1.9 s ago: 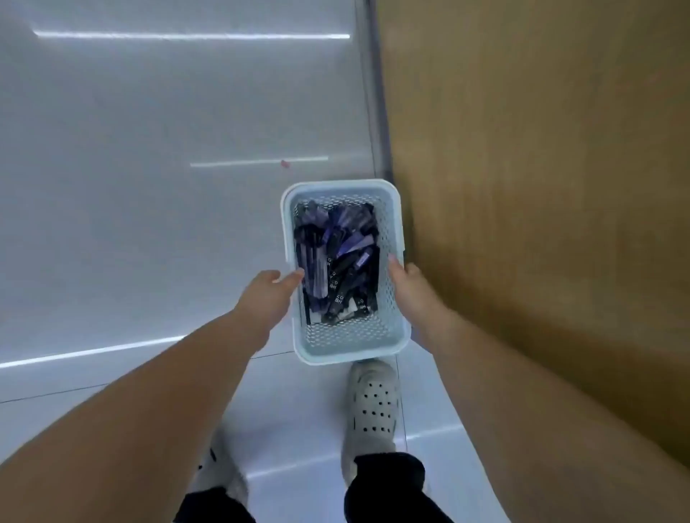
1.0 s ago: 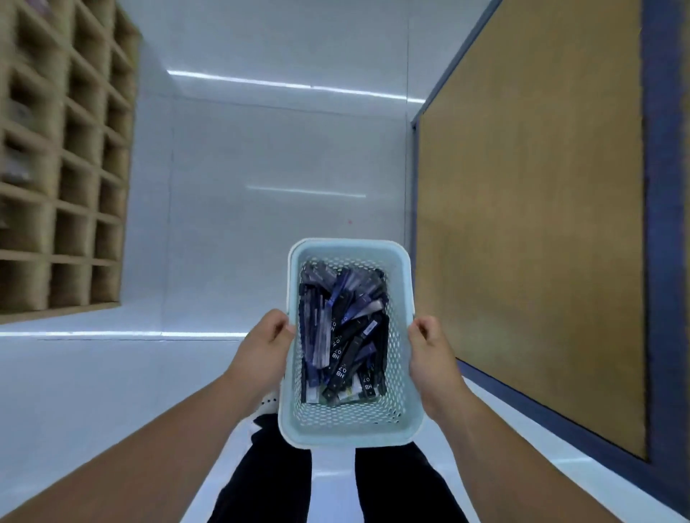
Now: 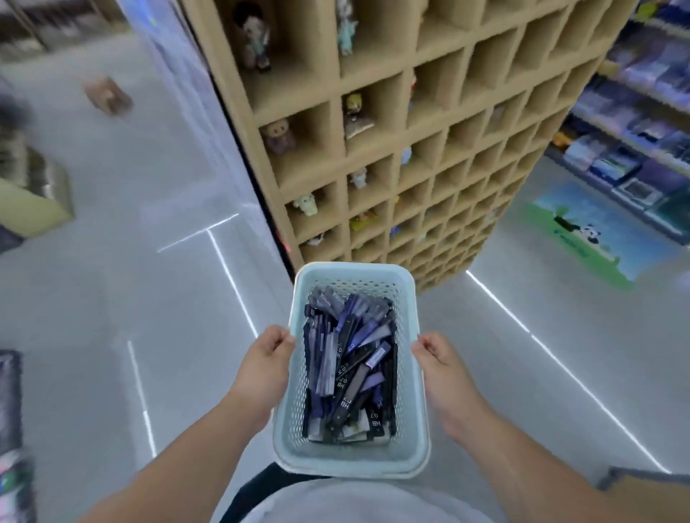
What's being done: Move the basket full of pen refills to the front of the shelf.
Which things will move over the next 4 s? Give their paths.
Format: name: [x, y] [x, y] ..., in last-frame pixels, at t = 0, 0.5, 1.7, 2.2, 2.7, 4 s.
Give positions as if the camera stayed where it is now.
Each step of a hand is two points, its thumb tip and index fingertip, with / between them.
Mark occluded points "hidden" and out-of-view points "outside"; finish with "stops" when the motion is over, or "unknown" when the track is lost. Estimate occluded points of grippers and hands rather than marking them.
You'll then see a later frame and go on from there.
light blue plastic basket: [353, 369] [157, 323] [33, 101] [2, 41] [12, 4] outside
left hand: [290, 335]/[292, 353] [85, 324]/[92, 336] outside outside outside outside
right hand: [412, 341]/[409, 354] [200, 277]/[204, 288] [54, 77]/[55, 84] [26, 26]/[26, 31] outside outside

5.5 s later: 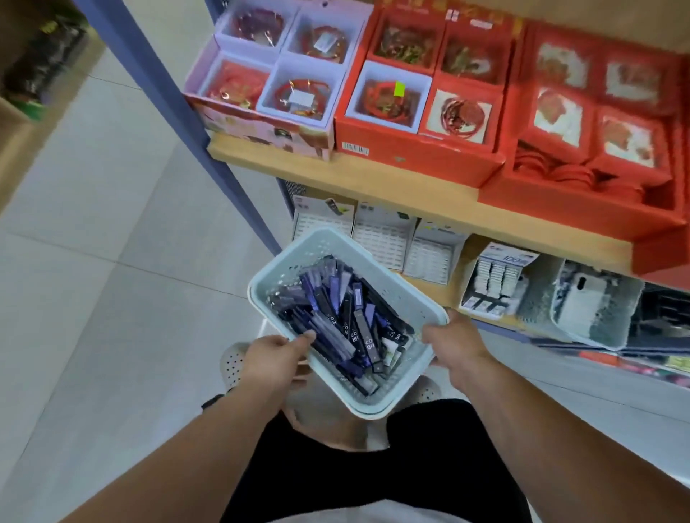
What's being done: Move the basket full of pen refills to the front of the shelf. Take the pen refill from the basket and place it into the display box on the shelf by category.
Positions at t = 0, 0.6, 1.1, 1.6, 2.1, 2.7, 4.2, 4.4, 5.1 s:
light blue plastic basket: [347, 321] [345, 331] [346, 322] [355, 324] [340, 308] stops
left hand: [311, 332]/[306, 350] [299, 300]/[297, 309] [304, 292]/[302, 299] [317, 296]/[313, 304] [298, 289]/[303, 292] stops
right hand: [424, 334]/[421, 323] [387, 314]/[383, 309] [391, 311]/[392, 307] [396, 310]/[397, 308] [370, 304]/[378, 296] [329, 326]/[350, 301] [313, 316]/[323, 302] [312, 313]/[322, 301] [312, 319]/[318, 308]

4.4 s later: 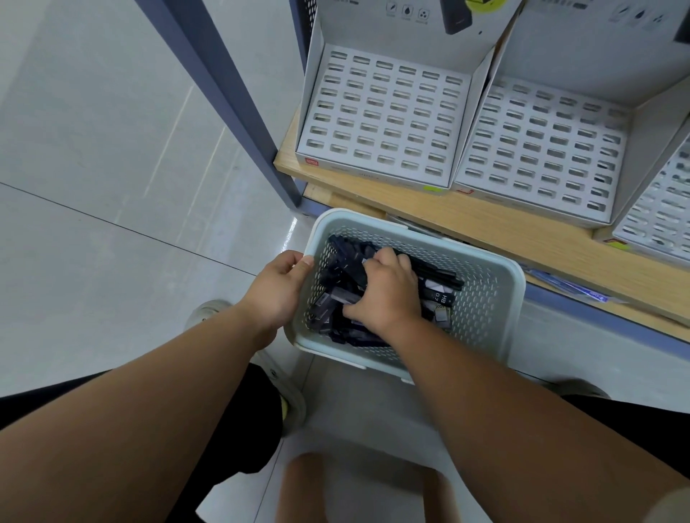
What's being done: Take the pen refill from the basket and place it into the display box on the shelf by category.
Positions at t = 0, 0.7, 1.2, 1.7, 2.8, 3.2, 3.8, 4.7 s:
bunch of pen refill cases: hidden [355, 274] [354, 283] [380, 274] outside outside [610, 80] [648, 77]
blue refill case: hidden hidden hidden hidden [603, 313] [579, 158] [409, 60] [351, 26]
translucent white refill case: hidden hidden hidden hidden [675, 291] [652, 126] [560, 79] [591, 73]
left hand: [310, 253]/[315, 271] [309, 253]/[317, 270] [310, 252]/[319, 268] [309, 254]/[310, 265] outside outside/[679, 108] [393, 75]/[379, 37] outside
right hand: [341, 305]/[364, 279] [341, 319]/[354, 294] [349, 325]/[354, 281] [377, 308]/[382, 273] [643, 351]/[642, 249] [633, 141]/[650, 69] [540, 83]/[545, 63] [573, 75]/[582, 44]

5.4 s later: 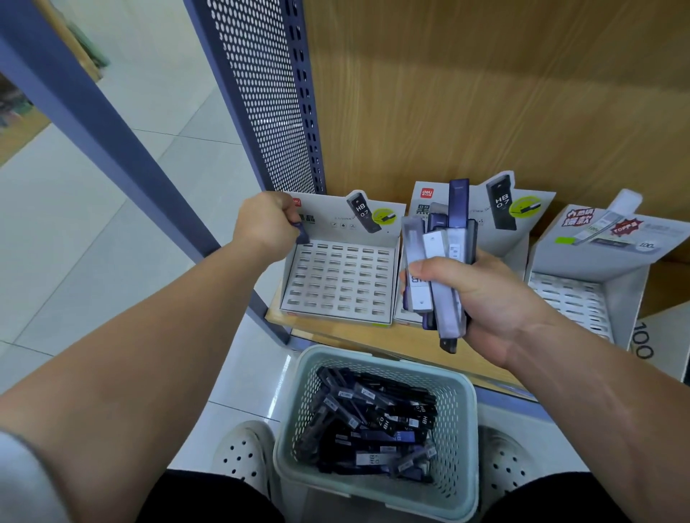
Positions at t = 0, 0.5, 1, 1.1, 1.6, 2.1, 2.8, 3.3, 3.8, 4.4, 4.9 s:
bunch of pen refill cases: [442, 267] [440, 267] [442, 269] [448, 269] [444, 273] [427, 282] [473, 281] [465, 272] [483, 261] [467, 268] [476, 272]
blue refill case: [301, 231] [303, 234] [305, 233] [304, 232] [324, 246] stops
translucent white refill case: [417, 266] [416, 267] [418, 269] [424, 269] [420, 273] [402, 285] [447, 277] [434, 276] [404, 245] [363, 273] [333, 239]
translucent white refill case: hidden hidden hidden hidden hidden hidden hidden hidden [452, 271] [440, 281] [449, 288]
translucent white refill case: hidden hidden hidden hidden hidden hidden hidden hidden [476, 274] [462, 282] [471, 288]
left hand: [289, 231]/[294, 226] [293, 234]/[294, 230] [289, 224]/[304, 216] [287, 229]/[301, 212] [301, 275]/[312, 224] [397, 256]/[394, 258] [425, 257]/[423, 236] [412, 261]/[423, 230] [381, 254]/[364, 241] [357, 247]/[356, 242] [320, 229]/[322, 227]
right hand: [407, 274]/[408, 259] [406, 273]/[408, 256] [410, 276]/[412, 258] [414, 273]/[418, 255] [411, 282]/[410, 263] [392, 297]/[395, 272] [440, 262]/[416, 265] [428, 262]/[412, 253] [444, 254]/[444, 243] [431, 267]/[434, 254] [437, 272]/[435, 256]

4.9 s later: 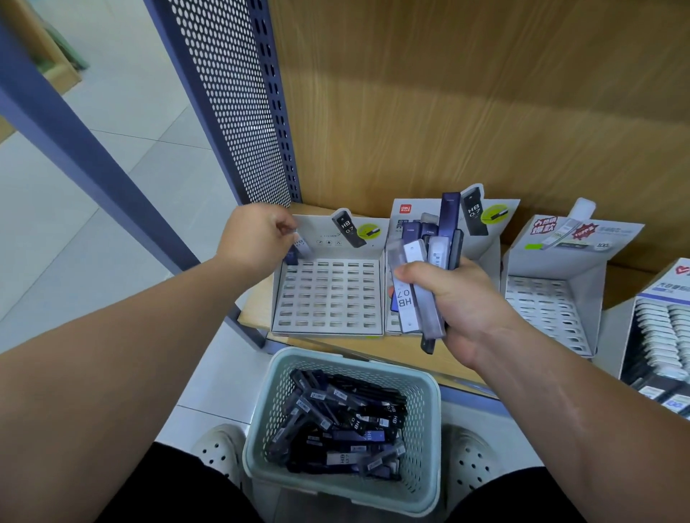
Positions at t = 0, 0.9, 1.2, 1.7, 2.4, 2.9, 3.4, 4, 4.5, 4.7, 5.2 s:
bunch of pen refill cases: [428, 274] [426, 272] [419, 271] [444, 258] [427, 261] [426, 262] [425, 266] stops
translucent white refill case: [404, 289] [404, 288] [396, 290] [386, 247] [376, 281] [287, 266] [301, 267] [299, 261] stops
translucent white refill case: [424, 289] [423, 286] [417, 287] [436, 268] [421, 276] [420, 277] [420, 282] stops
left hand: [290, 234]/[293, 233] [302, 250]/[323, 234] [389, 247]/[391, 255] [362, 221]/[360, 223] [376, 306]/[393, 248] [291, 248]/[290, 250] [291, 255]/[295, 255] [293, 250]/[297, 252] [293, 254]/[299, 260] [293, 249]/[296, 251] [293, 254]/[300, 260]
right hand: [392, 274]/[394, 259] [394, 272]/[397, 260] [386, 273]/[387, 256] [408, 247]/[414, 244] [393, 258]/[395, 243] [391, 257]/[398, 247] [389, 262]/[395, 251] [390, 262]/[395, 253] [387, 263]/[394, 254] stops

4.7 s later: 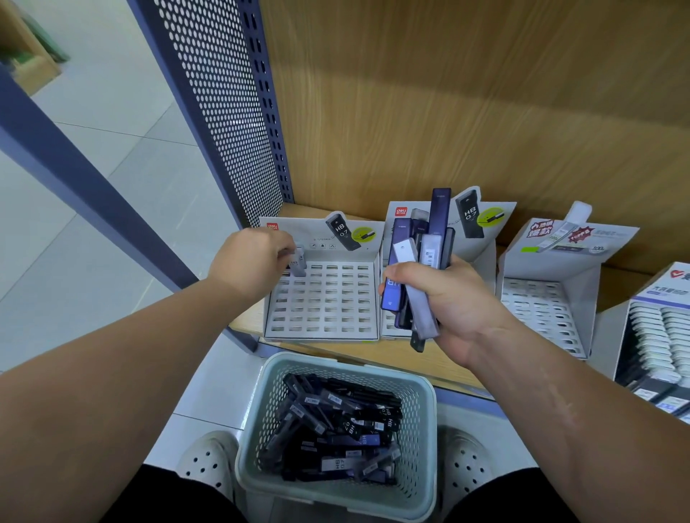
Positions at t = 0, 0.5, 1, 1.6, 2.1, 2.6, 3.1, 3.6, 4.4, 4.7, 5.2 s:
bunch of pen refill cases: [419, 271] [417, 271] [406, 275] [422, 259] [391, 269] [391, 269] [401, 269] [408, 270] [381, 280] [384, 275] [385, 275]
blue refill case: [397, 264] [395, 266] [377, 271] [362, 277] [301, 287] [268, 259] [276, 259] [281, 262] hidden hidden hidden
translucent white refill case: [416, 289] [414, 290] [403, 295] [411, 275] [381, 285] [382, 287] [392, 287] [401, 288] [356, 303] [334, 281] [334, 269]
left hand: [285, 252]/[288, 255] [286, 257]/[293, 263] [372, 241]/[376, 238] [344, 304]/[380, 235] [306, 272]/[307, 257] [258, 256]/[258, 253] [260, 260]/[264, 259] [268, 250]/[278, 252] [354, 259]/[348, 269] [321, 238]/[323, 240] [318, 237]/[326, 229]
right hand: [382, 272]/[387, 261] [383, 274]/[388, 261] [367, 283]/[367, 263] [382, 256]/[386, 246] [350, 271]/[361, 265] [351, 270]/[361, 265] [360, 270]/[367, 262] [370, 271]/[376, 263] [332, 282]/[341, 260] [342, 280]/[349, 263] [345, 287]/[353, 266]

